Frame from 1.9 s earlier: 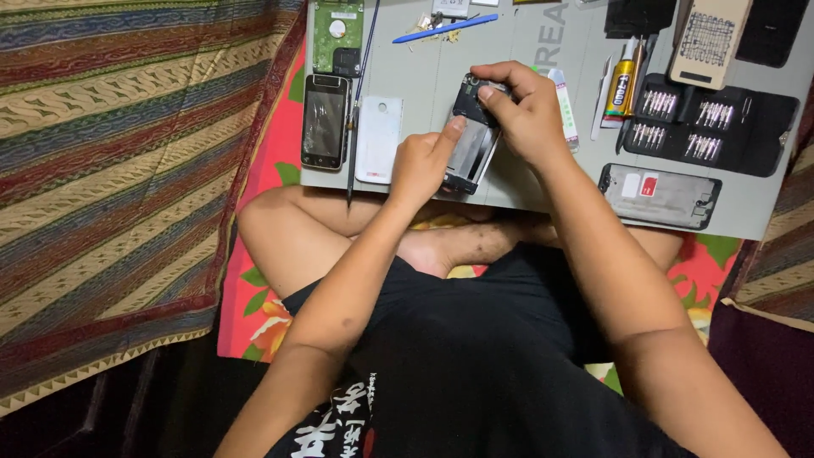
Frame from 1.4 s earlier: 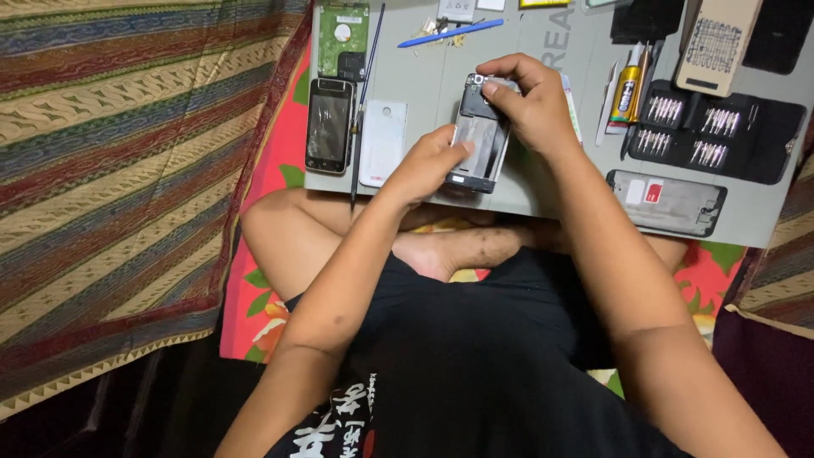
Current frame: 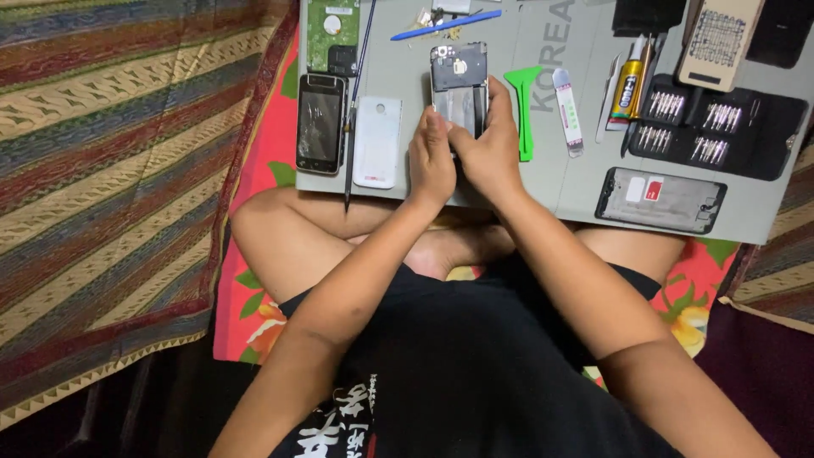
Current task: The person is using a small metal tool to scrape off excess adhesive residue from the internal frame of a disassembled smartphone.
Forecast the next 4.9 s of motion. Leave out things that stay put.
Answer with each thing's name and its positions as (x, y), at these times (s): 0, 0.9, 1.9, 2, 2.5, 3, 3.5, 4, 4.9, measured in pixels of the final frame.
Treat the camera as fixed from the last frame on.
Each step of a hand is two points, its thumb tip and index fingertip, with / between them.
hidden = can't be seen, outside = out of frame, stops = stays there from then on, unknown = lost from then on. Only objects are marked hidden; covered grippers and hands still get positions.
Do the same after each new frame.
left hand: (430, 121)/(453, 131) (449, 135)/(452, 120) (430, 131)/(446, 119) (432, 135)/(445, 123) (438, 137)/(447, 124) (444, 140)/(451, 125) (449, 147)/(453, 130) (446, 134)/(454, 133) (453, 137)/(450, 138)
right hand: (448, 124)/(481, 77) (447, 103)/(468, 94) (445, 122)/(466, 83) (446, 126)/(465, 83) (450, 132)/(467, 88) (450, 123)/(465, 97) (446, 111)/(468, 104) (441, 104)/(466, 107) (441, 106)/(465, 109)

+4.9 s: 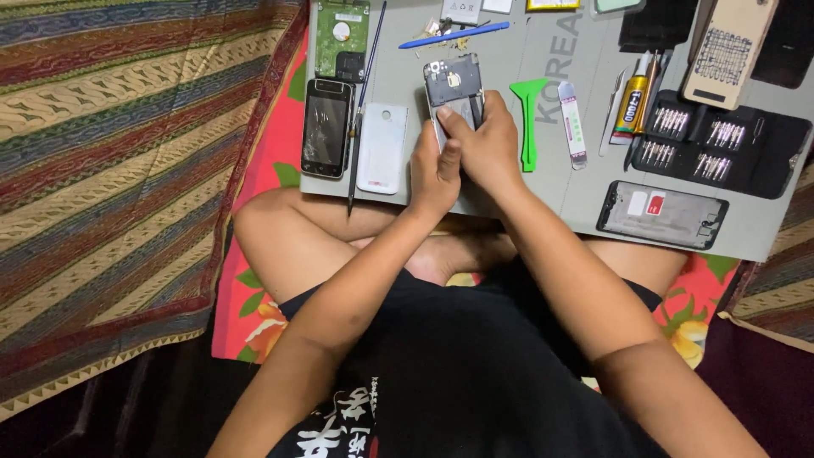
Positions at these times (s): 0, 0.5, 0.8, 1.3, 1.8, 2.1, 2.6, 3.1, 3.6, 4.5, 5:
left hand: (456, 141)/(452, 141) (457, 150)/(454, 134) (444, 146)/(450, 133) (441, 138)/(456, 118) (434, 139)/(458, 126) (440, 141)/(456, 112) (431, 138)/(459, 123) (437, 142)/(457, 127) (428, 122)/(453, 144) stops
right hand: (444, 110)/(468, 112) (446, 112)/(463, 110) (450, 131)/(464, 105) (454, 104)/(463, 110) (454, 126)/(467, 108) (447, 111)/(463, 106) (456, 131)/(470, 100) (453, 122)/(466, 103) (467, 132)/(468, 97) (430, 159)/(445, 102) (431, 168)/(443, 126)

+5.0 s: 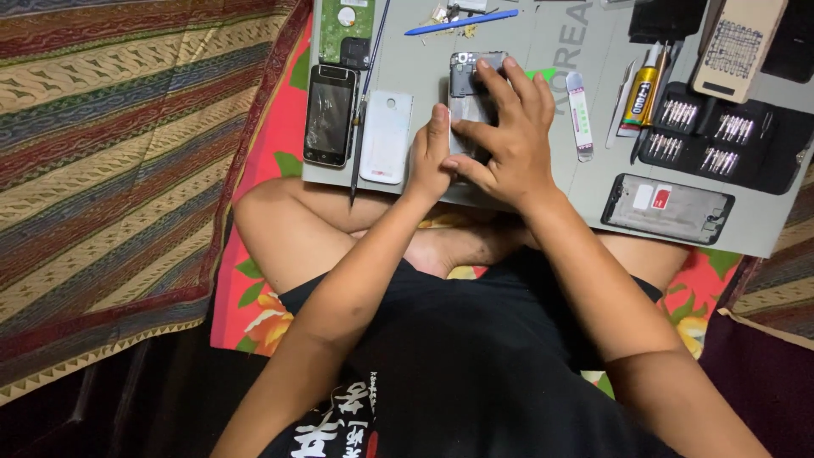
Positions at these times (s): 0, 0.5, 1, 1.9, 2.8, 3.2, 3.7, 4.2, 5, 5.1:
disassembled smartphone frame: (473, 111) (474, 107) (472, 110) (476, 110) (475, 112) (474, 109) (483, 111) (469, 98) (499, 76) (502, 69)
flat metal pry tool: (580, 117) (580, 117) (566, 108) (492, 124) (479, 129) (573, 78) (608, 77) stops
left hand: (434, 114)/(457, 142) (433, 105)/(460, 137) (427, 104)/(455, 132) (433, 109)/(463, 144) (433, 115)/(456, 144) (436, 113)/(465, 124) (454, 120)/(465, 118) (429, 104)/(445, 74) (436, 115)/(424, 78) (446, 119)/(424, 79)
right hand: (436, 162)/(449, 119) (491, 113)/(510, 88) (557, 108)/(572, 89) (490, 136)/(492, 121) (489, 138)/(485, 125) (589, 106)/(583, 74) (517, 96)/(519, 58) (505, 113)/(502, 112) (534, 94)/(546, 93) (543, 86)/(566, 72)

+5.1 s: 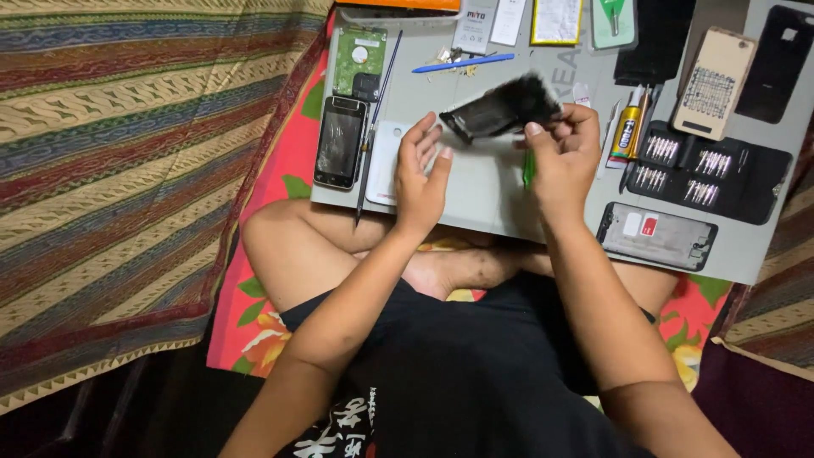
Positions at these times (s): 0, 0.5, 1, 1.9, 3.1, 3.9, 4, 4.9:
disassembled smartphone frame: (500, 108) (495, 124) (474, 145) (484, 137) (475, 145) stops
left hand: (448, 151)/(429, 115) (461, 152)/(453, 135) (468, 138)/(470, 147) (479, 163)/(472, 144) (468, 146)/(472, 143) (439, 136)/(444, 114) (445, 141)/(449, 124) (467, 138)/(455, 141)
right hand: (536, 124)/(556, 112) (539, 116)/(547, 98) (508, 124)/(510, 103) (513, 119)/(518, 90) (509, 130)/(518, 108) (511, 144)/(516, 130) (507, 140)/(521, 121) (482, 129)/(508, 92)

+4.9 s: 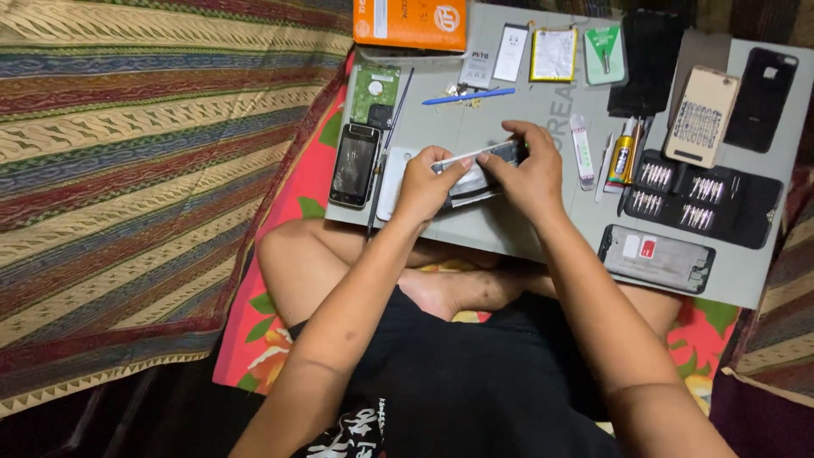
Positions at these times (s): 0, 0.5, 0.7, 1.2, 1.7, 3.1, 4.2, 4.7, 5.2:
right hand: (482, 157)/(505, 124) (484, 162)/(502, 137) (485, 165)/(501, 142) (491, 165)/(507, 143) (486, 163)/(501, 146) (500, 160)/(517, 137) (493, 163)/(511, 141) (491, 169)/(507, 152) (495, 169)/(511, 152)

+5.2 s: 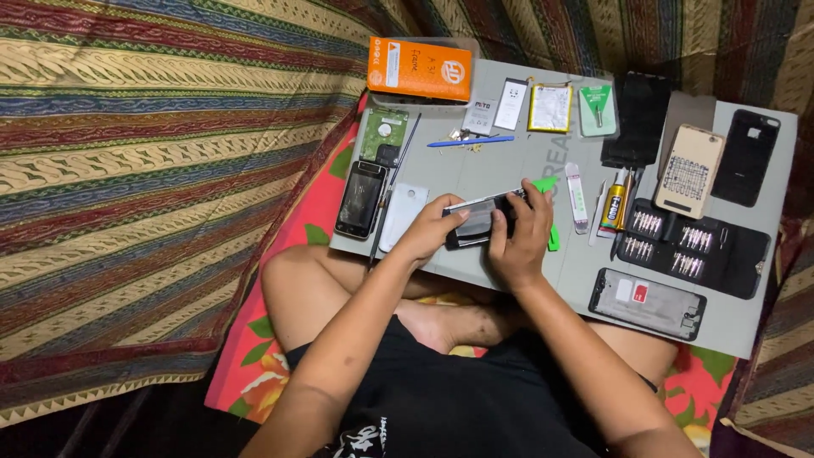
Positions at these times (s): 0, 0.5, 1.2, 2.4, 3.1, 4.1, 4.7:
left hand: (469, 212)/(468, 212) (488, 208)/(460, 219) (484, 210)/(460, 218) (478, 209)/(460, 218) (479, 211)/(460, 218) (468, 216)/(469, 213) (481, 212)/(465, 213)

